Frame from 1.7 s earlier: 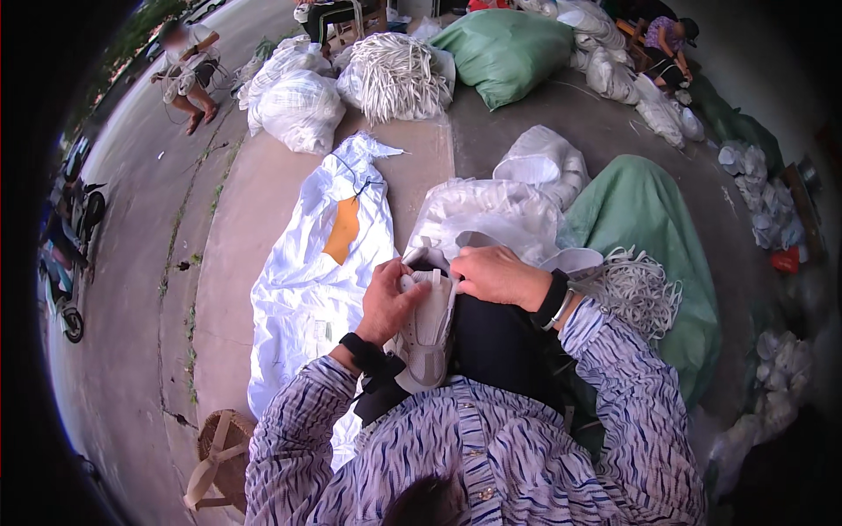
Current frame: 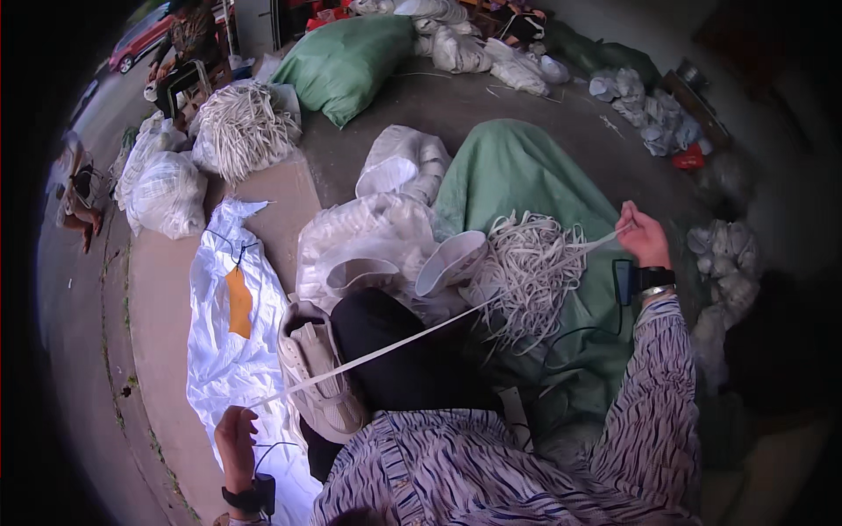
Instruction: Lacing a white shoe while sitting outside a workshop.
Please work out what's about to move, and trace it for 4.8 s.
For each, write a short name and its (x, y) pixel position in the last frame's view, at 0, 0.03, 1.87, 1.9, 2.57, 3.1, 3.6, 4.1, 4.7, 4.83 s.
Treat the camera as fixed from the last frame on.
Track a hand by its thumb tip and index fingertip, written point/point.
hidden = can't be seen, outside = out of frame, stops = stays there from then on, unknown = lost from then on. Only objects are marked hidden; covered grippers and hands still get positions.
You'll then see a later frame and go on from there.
white shoelace: (414, 337) (415, 334) (316, 339) (317, 340) (347, 389) (346, 387) (346, 391) (330, 390) (323, 395) (323, 391)
left hand: (255, 417)/(264, 423) (243, 413)/(252, 420) (320, 379)/(299, 366) (321, 379)/(300, 366) (330, 391)/(306, 370) (327, 390)/(305, 372) (327, 399)/(308, 376) (325, 410)/(328, 400) (292, 399)/(288, 398) (289, 387)/(291, 385)
right hand: (626, 207)/(624, 200) (650, 205)/(648, 198) (328, 337)/(341, 339) (325, 338)/(337, 337) (354, 387)/(357, 384) (350, 382)/(354, 381) (352, 387)/(356, 387) (336, 388)/(343, 383) (358, 399)/(356, 388) (362, 400)/(364, 394)

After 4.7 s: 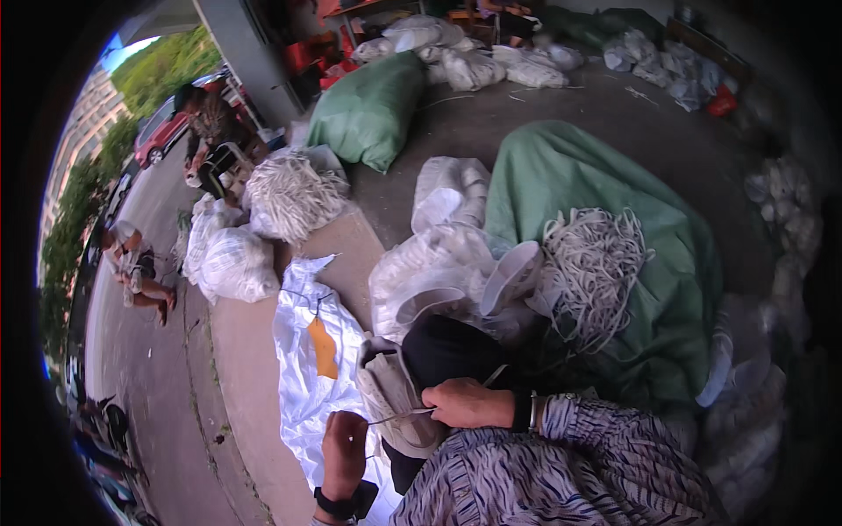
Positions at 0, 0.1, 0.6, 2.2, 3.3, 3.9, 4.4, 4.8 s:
white shoelace: (399, 416) (397, 412) (419, 411) (362, 445) (433, 413) (443, 420) (419, 409) (432, 417)
left hand: (369, 422)/(367, 422) (364, 410)/(367, 409) (384, 403)/(387, 393) outside (420, 400)/(418, 400) (427, 417)/(422, 409) (411, 406)/(411, 398) (385, 383)/(399, 380)
right hand: (432, 416)/(431, 407) (436, 417)/(438, 411) (446, 414)/(424, 407) (644, 202)/(638, 193) (437, 404)/(442, 401) (429, 402)/(435, 408) (426, 404)/(427, 395) (431, 403)/(429, 400)

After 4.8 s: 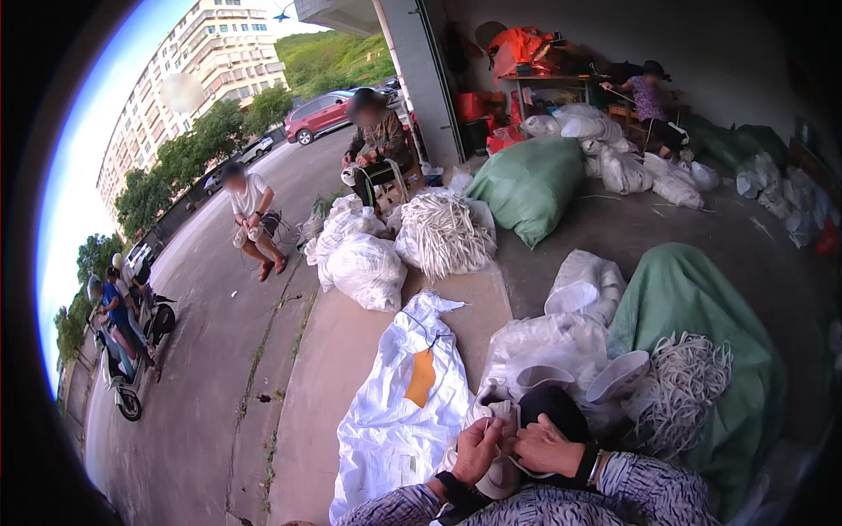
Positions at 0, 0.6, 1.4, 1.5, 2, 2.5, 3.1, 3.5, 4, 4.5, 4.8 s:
white shoelace: (518, 466) (515, 464) (517, 468) (518, 464) (525, 461) (531, 440) (520, 449) (514, 455) (513, 460) (505, 458) (507, 456)
left hand: (498, 423)/(508, 426) (503, 446)/(498, 443) (512, 449)/(509, 445) (514, 445)/(512, 442) (507, 435)/(503, 433) (479, 445)/(478, 434) (488, 462)/(487, 464) (484, 465)/(486, 466) (488, 468)/(486, 471) (491, 467)/(485, 467) (494, 459)/(490, 460)
right hand: (521, 455)/(520, 452) (517, 458)/(522, 454) (515, 455)/(524, 457) (519, 452)/(527, 454) (524, 426)/(533, 431) (615, 361)/(605, 368) (537, 409)/(534, 416) (497, 425)/(496, 430) (501, 448)/(500, 456) (508, 446)/(502, 455) (511, 447)/(506, 453)

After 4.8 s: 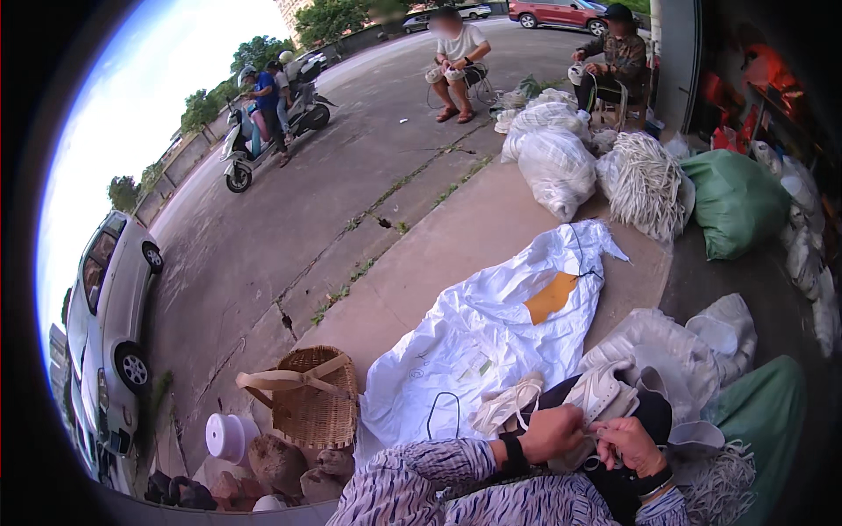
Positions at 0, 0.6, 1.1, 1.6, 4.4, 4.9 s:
white sneaker: (589, 410) (590, 411) (592, 409) (589, 411) (619, 428) (608, 418)
white shoelace: (589, 437) (592, 433) (594, 442) (602, 442) (712, 414) (631, 424)
left hand: (578, 431)/(572, 429) (584, 426)/(591, 408) (585, 424)/(590, 419) (585, 429)/(591, 418) (654, 418)/(649, 428) (570, 433)/(585, 430)
right hand: (601, 433)/(589, 433) (593, 436)/(583, 437) (597, 434)/(597, 430) (623, 401)/(625, 402) unknown

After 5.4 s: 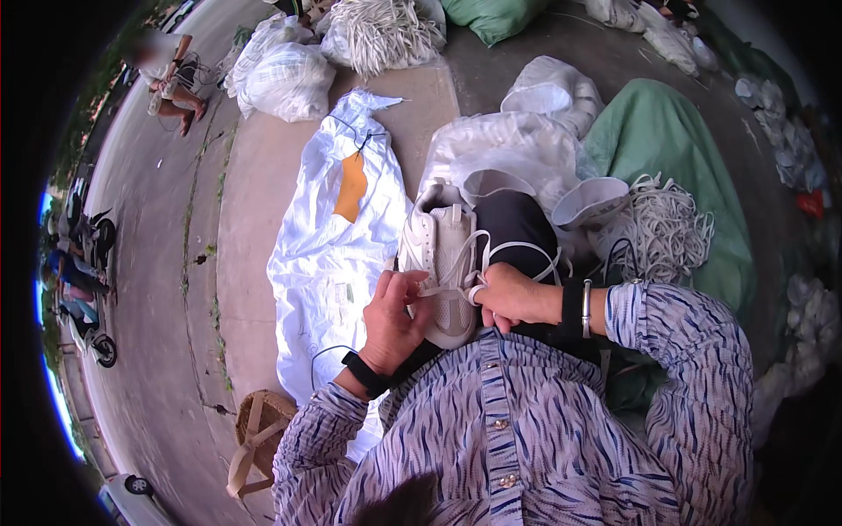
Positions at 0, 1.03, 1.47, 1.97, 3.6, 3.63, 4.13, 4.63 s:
white shoelace: (474, 263) (488, 261) (475, 265) (472, 270) (462, 252) (459, 253) (455, 256) (466, 249)
left hand: (420, 298)/(420, 281) (458, 297)/(457, 288) (455, 300)/(453, 291) (456, 302)/(452, 291) (450, 327)/(429, 283) (449, 328)/(428, 283) (447, 331)/(424, 286) (448, 329)/(421, 286)
right hand: (474, 292)/(481, 309) (510, 286)/(511, 290) (492, 278)/(492, 274) (481, 298)/(480, 290) (481, 273)/(484, 267) (478, 278)/(481, 273) (464, 294)/(468, 285) (463, 293)/(470, 285)

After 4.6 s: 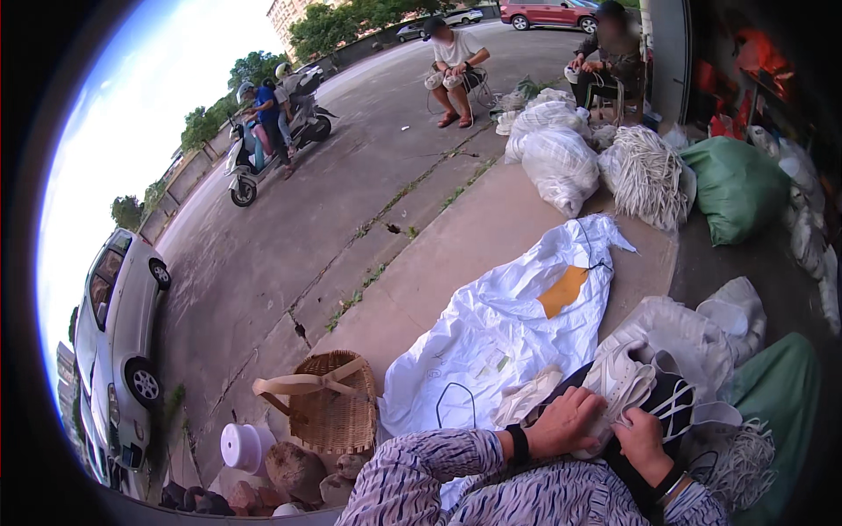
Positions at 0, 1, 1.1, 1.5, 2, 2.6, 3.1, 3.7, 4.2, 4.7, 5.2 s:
white shoelace: (638, 398) (657, 367) (665, 365) (667, 403) (668, 414) (587, 409) (601, 415) (618, 417) (612, 419) stops
left hand: (591, 441)/(603, 402) (597, 440)/(611, 406) (599, 442)/(612, 407) (631, 408)/(640, 395) (614, 358)/(619, 364) (333, 294)/(332, 297) (505, 320)/(508, 326) (606, 393)/(604, 398) (602, 407)/(599, 407) (598, 407)/(593, 408) (602, 401)/(595, 405)
right hand: (614, 426)/(622, 424) (697, 311)/(699, 335) (700, 314)/(704, 339) (706, 392)/(712, 386) (707, 454)/(713, 448) (735, 517)/(731, 519) (728, 426)/(727, 419) (657, 405)/(656, 397) (631, 422)/(633, 426) (633, 422)/(631, 427) (629, 421)/(633, 420)

